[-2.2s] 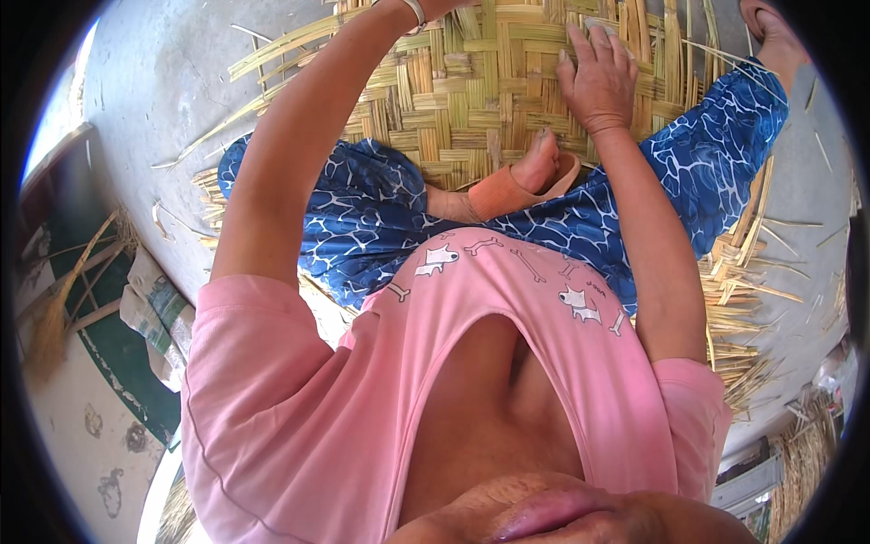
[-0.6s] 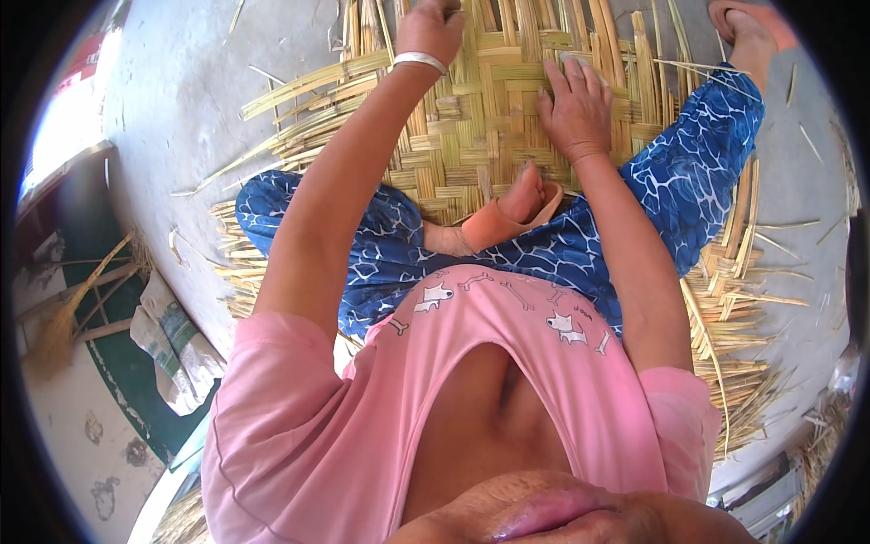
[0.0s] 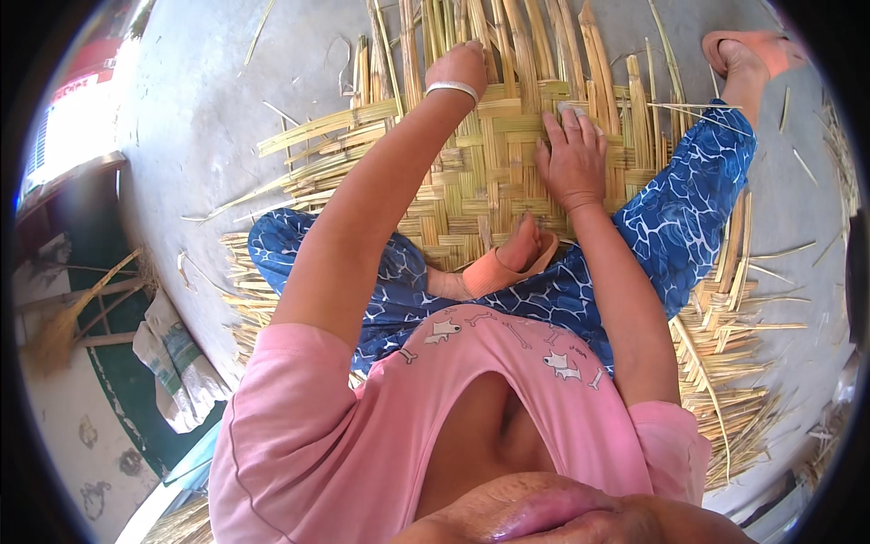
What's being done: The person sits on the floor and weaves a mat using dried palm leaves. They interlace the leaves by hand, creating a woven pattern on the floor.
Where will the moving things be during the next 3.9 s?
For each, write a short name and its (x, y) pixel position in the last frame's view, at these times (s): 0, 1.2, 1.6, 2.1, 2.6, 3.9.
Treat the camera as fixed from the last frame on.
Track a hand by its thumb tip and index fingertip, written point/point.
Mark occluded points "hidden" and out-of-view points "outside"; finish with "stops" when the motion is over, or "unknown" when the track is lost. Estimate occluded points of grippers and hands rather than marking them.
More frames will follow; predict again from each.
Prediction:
left hand: (476, 63)/(475, 54) (484, 67)/(477, 61) (487, 78)/(476, 70) (488, 82)/(487, 76) (491, 94)/(497, 85) (487, 90)/(490, 76)
right hand: (541, 141)/(548, 113) (543, 141)/(550, 112) (543, 140)/(549, 112) (550, 136)/(559, 106) (505, 136)/(502, 143) (493, 142)/(497, 143)

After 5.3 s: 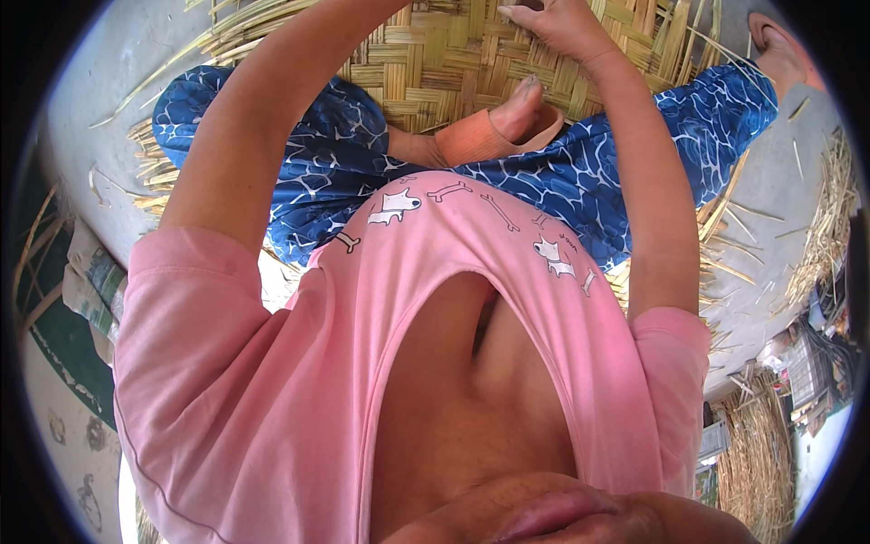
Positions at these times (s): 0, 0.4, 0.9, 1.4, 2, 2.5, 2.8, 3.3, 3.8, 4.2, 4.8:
left hand: outside outside outside outside outside outside outside outside outside (502, 5)/outside outside
right hand: (507, 12)/(513, 8) (513, 16)/(518, 11) (504, 19)/(510, 13) outside/(519, 1) (507, 1)/(520, 6) (502, 8)/(515, 10) outside/(516, 4) (516, 2)/(523, 8) (556, 22)/(563, 23) outside outside

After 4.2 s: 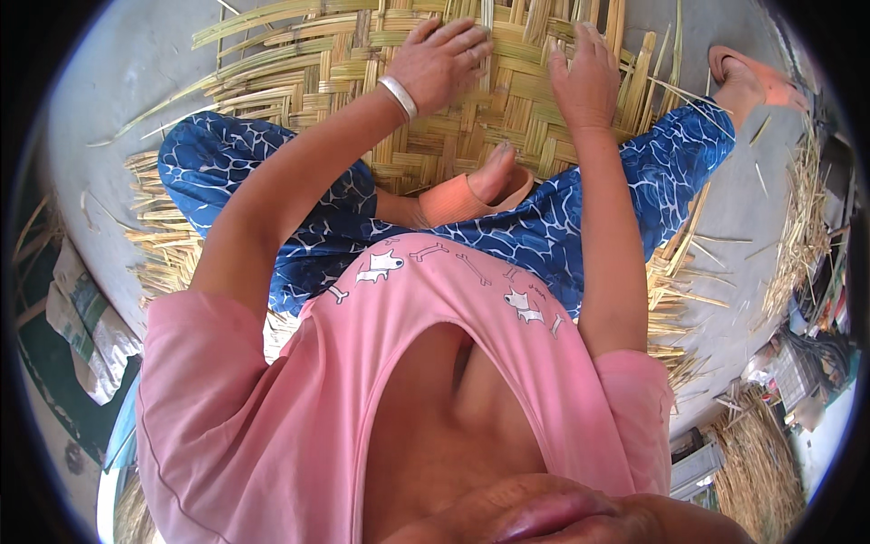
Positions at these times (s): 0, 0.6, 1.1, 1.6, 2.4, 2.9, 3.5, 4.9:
left hand: (479, 71)/(490, 39) (404, 20)/outside (428, 24)/outside (414, 30)/outside (413, 33)/outside (434, 22)/outside (445, 37)/outside outside
right hand: (553, 46)/(571, 26) (532, 52)/(561, 30) (533, 43)/(560, 21) (538, 65)/(556, 41) stops

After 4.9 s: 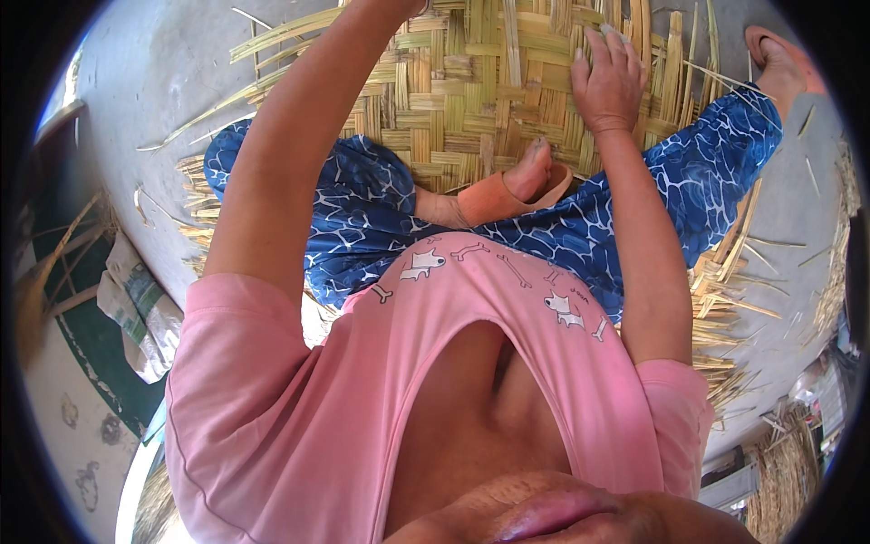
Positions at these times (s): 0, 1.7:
left hand: outside (484, 51)/(480, 41)

